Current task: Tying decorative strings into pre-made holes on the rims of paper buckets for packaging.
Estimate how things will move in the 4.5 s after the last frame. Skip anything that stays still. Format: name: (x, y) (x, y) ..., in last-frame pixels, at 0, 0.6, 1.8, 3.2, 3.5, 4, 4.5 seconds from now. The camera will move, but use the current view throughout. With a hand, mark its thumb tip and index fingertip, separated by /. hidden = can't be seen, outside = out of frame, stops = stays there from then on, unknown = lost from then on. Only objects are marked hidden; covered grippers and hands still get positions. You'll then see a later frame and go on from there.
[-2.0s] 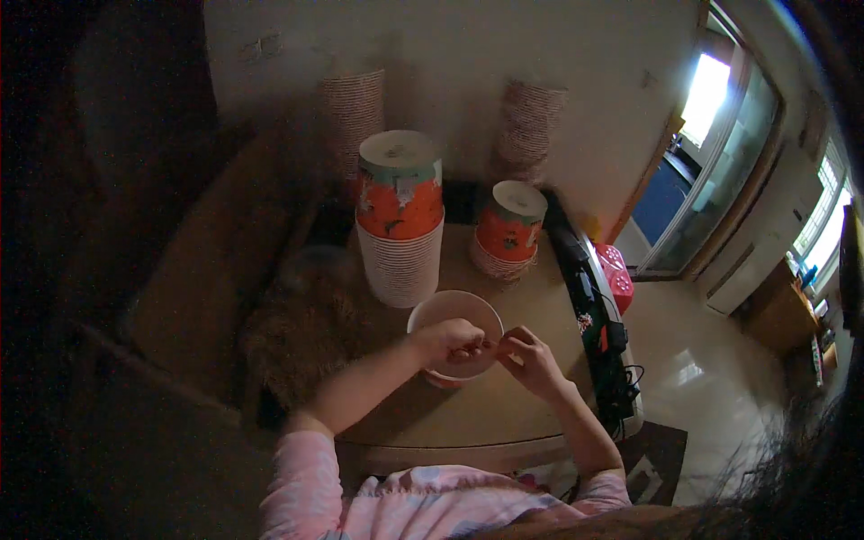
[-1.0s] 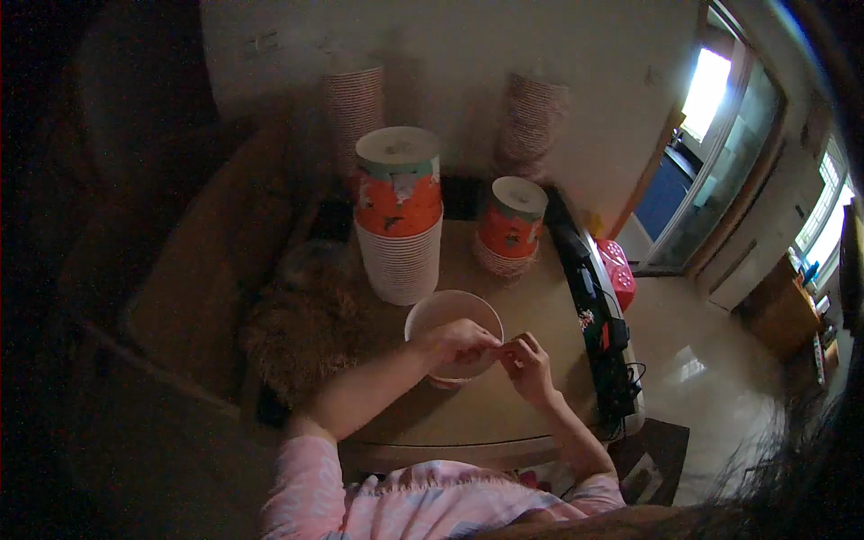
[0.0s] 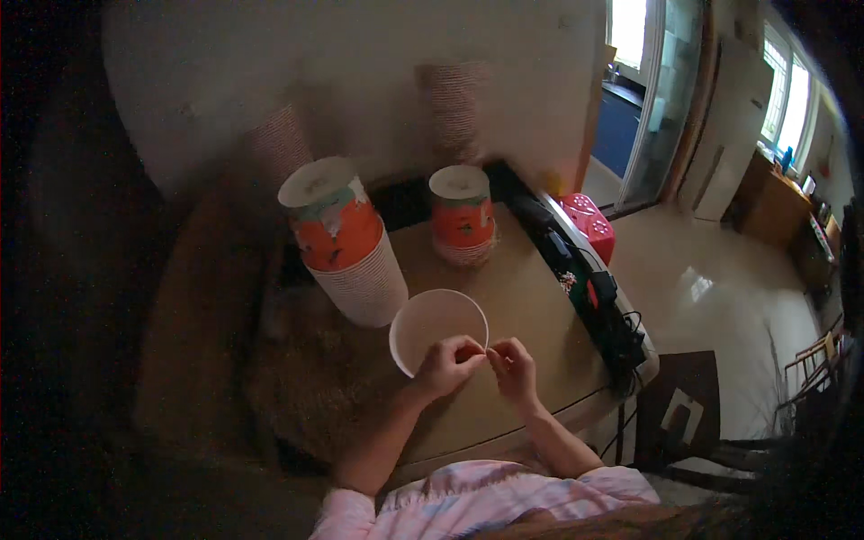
thin tan twine string: (486, 352) (484, 354) (484, 357) (465, 357) stops
left hand: (481, 357)/(479, 351) (481, 357)/(480, 355) (478, 363)/(475, 360) (459, 358)/(456, 358) stops
right hand: (488, 351)/(487, 353) (487, 351)/(486, 351) (489, 362)/(483, 359) (470, 364)/(467, 356) stops

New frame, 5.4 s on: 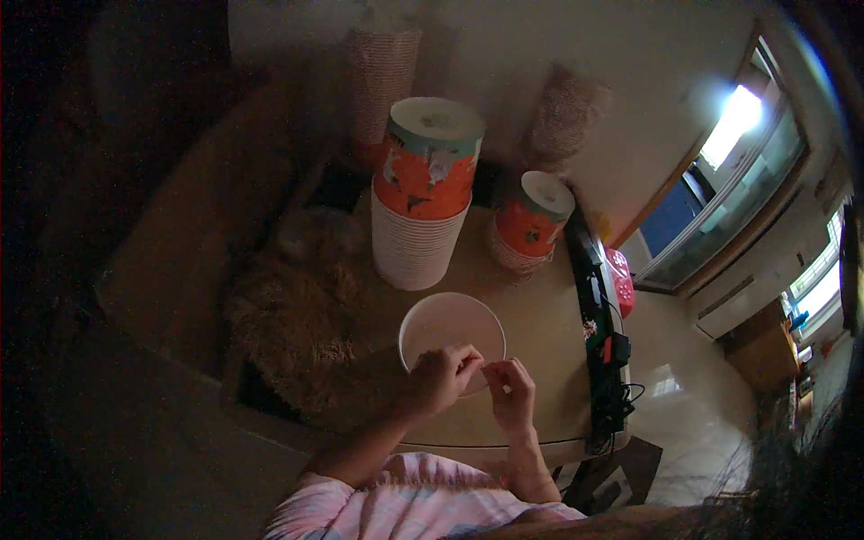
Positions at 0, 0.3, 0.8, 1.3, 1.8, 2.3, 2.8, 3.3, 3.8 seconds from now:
orange paper bucket with white interior: (452, 340) (452, 340) (452, 340) (446, 340) (465, 320) (477, 315) (478, 321) (476, 323) (463, 310)
thin tan twine string: (483, 364) (483, 366) (495, 366) (488, 372) (488, 324) (497, 306) (501, 316) (498, 318) (453, 345)
left hand: (481, 367)/(476, 360) (477, 361)/(472, 359) (489, 369)/(479, 365) (475, 363)/(475, 378) (452, 350)/(468, 344) (461, 353)/(496, 323) (452, 357)/(496, 340) (452, 335)/(482, 321) (427, 336)/(431, 332)
right hand: (488, 372)/(490, 371) (489, 373)/(491, 372) (496, 372)/(499, 369) (494, 382)/(497, 377) (523, 310)/(522, 305) (489, 363)/(479, 352) (467, 363)/(460, 351) (490, 364)/(485, 356) (493, 354)/(492, 341)

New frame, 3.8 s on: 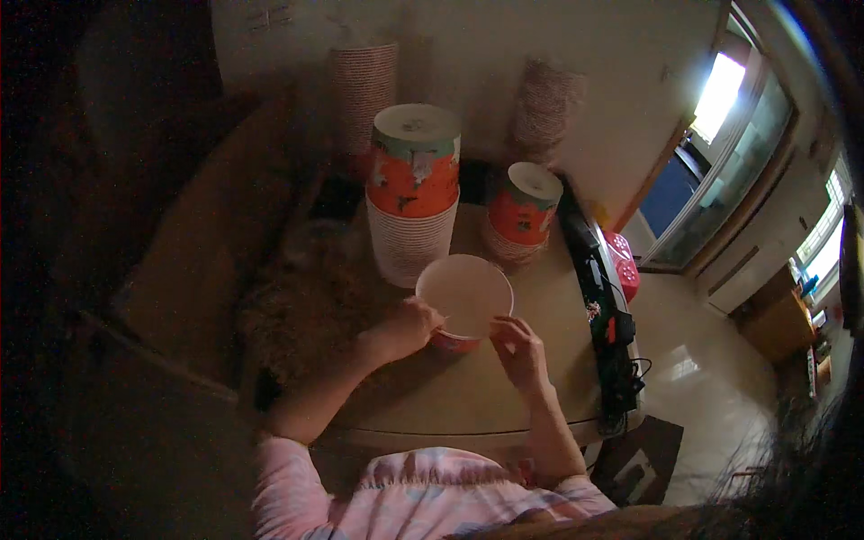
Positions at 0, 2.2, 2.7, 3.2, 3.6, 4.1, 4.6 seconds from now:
orange paper bucket with white interior: (463, 301) (462, 293) (459, 310) (455, 323) stops
left hand: (431, 328)/(435, 324) (476, 313)/(478, 303) (463, 346)/(466, 337) (456, 361)/(464, 347) (457, 362)/(466, 348) (459, 364)/(470, 347) (466, 368)/(476, 353)
right hand: (494, 339)/(492, 326) (467, 356)/(461, 347) (563, 345)/(565, 337) (476, 369)/(469, 368) stops

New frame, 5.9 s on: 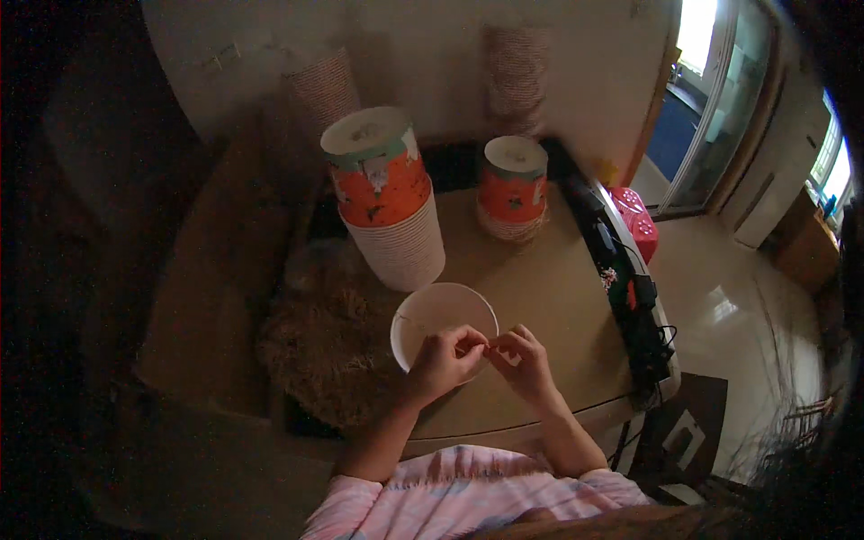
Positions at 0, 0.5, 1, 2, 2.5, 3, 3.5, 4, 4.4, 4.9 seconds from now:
thin tan twine string: (486, 350) (499, 348) (500, 353) (506, 354) (505, 352) (497, 339) (495, 338) (499, 343) (498, 342) (490, 343)
left hand: (480, 348)/(480, 344) (493, 350)/(490, 347) (495, 351)/(490, 349) (495, 355)/(492, 353) (493, 351)/(491, 349) (476, 344)/(470, 316) (486, 347)/(489, 336) stops
right hand: (494, 351)/(497, 345) (527, 330)/(533, 322) (516, 348)/(513, 343) (524, 349)/(521, 345) (521, 343)/(520, 341) (500, 329)/(500, 325) (502, 335)/(499, 332) (507, 339)/(504, 338) (505, 342)/(504, 339) (498, 351)/(495, 341)

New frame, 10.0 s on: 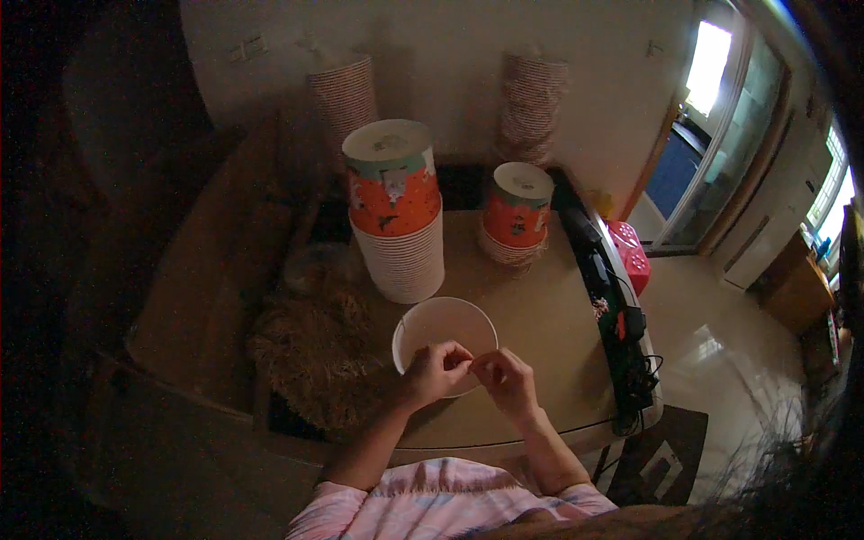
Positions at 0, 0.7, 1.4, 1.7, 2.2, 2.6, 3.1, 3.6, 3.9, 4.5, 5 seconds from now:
orange paper bucket with white interior: (444, 346) (444, 346) (444, 346) (444, 346) (444, 346) (446, 347) (451, 356) (459, 361) (456, 363) (460, 364) (481, 380)
thin tan twine string: (473, 362) (477, 360) (477, 357) (475, 356) (477, 355) (490, 355) (487, 348) (498, 341) (496, 330) (463, 310) (452, 334)
left hand: (468, 363)/(468, 359) (468, 359)/(468, 360) (466, 356)/(467, 351) (466, 353)/(465, 351) (472, 354)/(469, 351) (479, 361)/(481, 364) (464, 345)/(472, 349) (484, 352)/(490, 354) (467, 327)/(467, 331) (425, 308)/(425, 310) (454, 341)/(452, 332)
right hand: (480, 365)/(482, 362) (484, 361)/(485, 358) (484, 365)/(486, 361) (485, 365)/(488, 363) (484, 366)/(486, 362) (496, 360)/(501, 358) (511, 364)/(512, 361) (506, 354)/(503, 346) (513, 334)/(510, 334) (506, 321)/(502, 321) (510, 349)/(501, 338)

